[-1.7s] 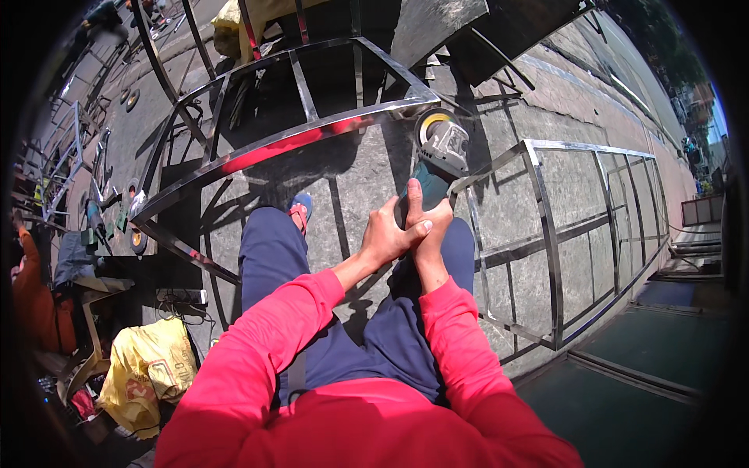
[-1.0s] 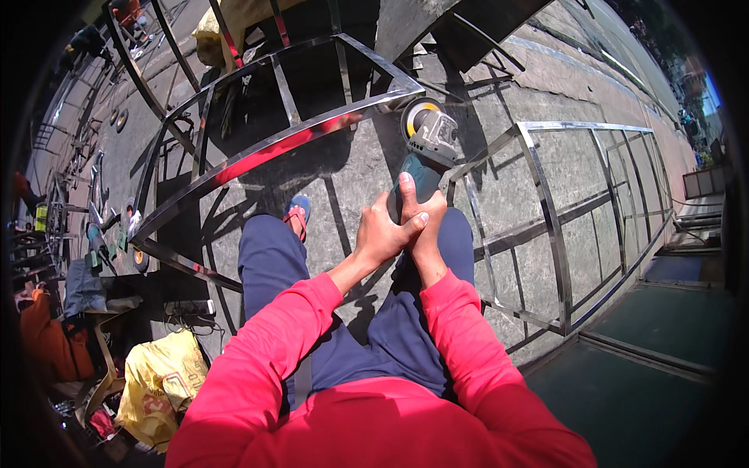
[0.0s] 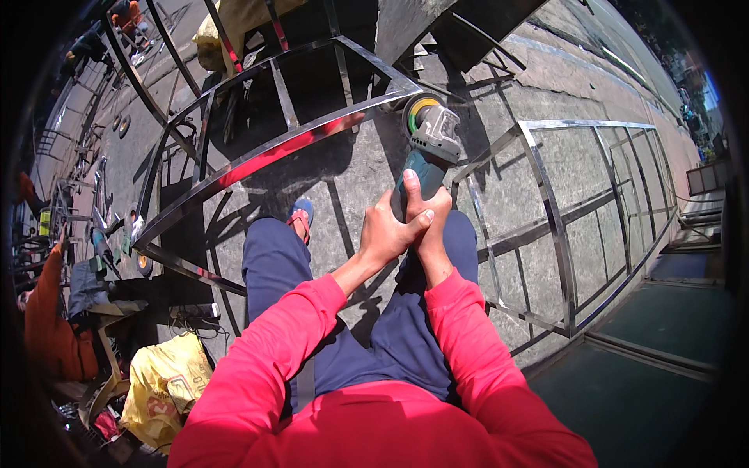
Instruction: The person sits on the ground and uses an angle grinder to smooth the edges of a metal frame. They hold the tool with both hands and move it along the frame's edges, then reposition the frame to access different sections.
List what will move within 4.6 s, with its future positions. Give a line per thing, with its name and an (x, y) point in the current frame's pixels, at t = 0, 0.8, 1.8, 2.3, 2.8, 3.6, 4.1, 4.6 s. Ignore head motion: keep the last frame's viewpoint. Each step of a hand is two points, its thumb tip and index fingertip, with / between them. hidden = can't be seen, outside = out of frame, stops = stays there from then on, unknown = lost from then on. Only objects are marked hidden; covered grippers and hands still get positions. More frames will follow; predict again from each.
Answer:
left hand: (434, 215)/(404, 202) (432, 216)/(404, 201) (433, 207)/(417, 194) stops
right hand: (406, 172)/(410, 186) (406, 174)/(409, 191) (410, 169)/(426, 175) (405, 169)/(423, 178) (406, 174)/(423, 182) (406, 170)/(423, 176) (408, 172)/(419, 184) (410, 172)/(417, 187)

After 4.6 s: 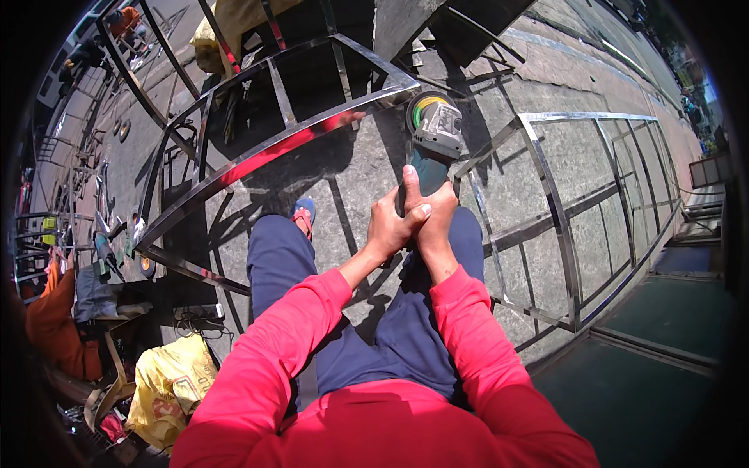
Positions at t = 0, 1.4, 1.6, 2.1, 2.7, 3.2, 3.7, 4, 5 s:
right hand: (410, 167)/(418, 182) (400, 172)/(408, 184) (399, 173)/(407, 183) (399, 175)/(404, 189) (400, 173)/(406, 189) (406, 171)/(413, 184) (401, 171)/(415, 181) (403, 169)/(423, 175) (403, 168)/(419, 175)

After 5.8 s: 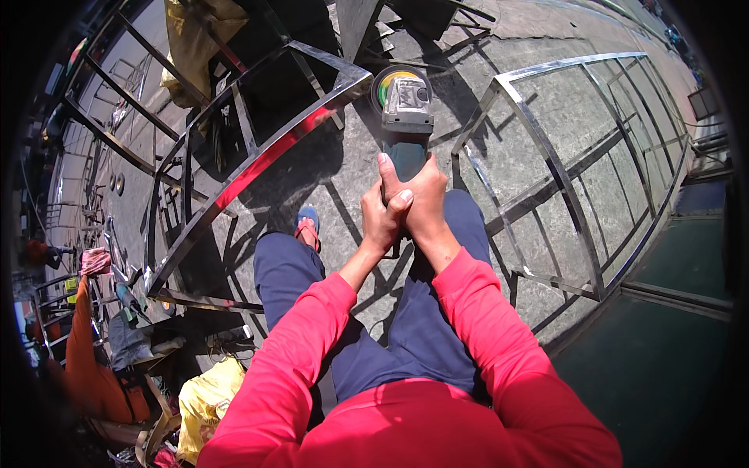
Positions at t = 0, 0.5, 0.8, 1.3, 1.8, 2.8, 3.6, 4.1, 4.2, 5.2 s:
left hand: (405, 193)/(402, 180) (403, 195)/(399, 181) (412, 196)/(400, 182) (429, 191)/(399, 190) (439, 194)/(403, 191) (415, 203)/(397, 188) (419, 204)/(399, 193) (415, 200)/(404, 189) (407, 195)/(401, 186) (392, 190)/(393, 188)
right hand: (379, 159)/(409, 159) (374, 160)/(406, 159) (379, 162)/(403, 168) (390, 155)/(399, 173) (409, 151)/(409, 177) (381, 167)/(394, 174) (383, 167)/(398, 175) (390, 161)/(410, 163) (385, 161)/(406, 164) (371, 164)/(407, 161)

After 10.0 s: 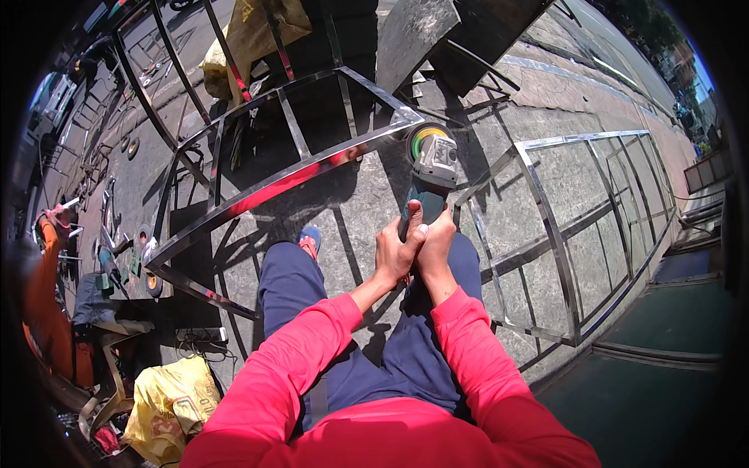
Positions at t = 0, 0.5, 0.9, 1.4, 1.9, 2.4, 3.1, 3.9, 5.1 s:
right hand: (415, 200)/(426, 206) (411, 203)/(424, 218) (406, 202)/(418, 221) (411, 200)/(416, 223) (412, 197)/(412, 218) (411, 202)/(428, 210) (407, 202)/(420, 209) (406, 202)/(419, 212) (409, 202)/(416, 214)

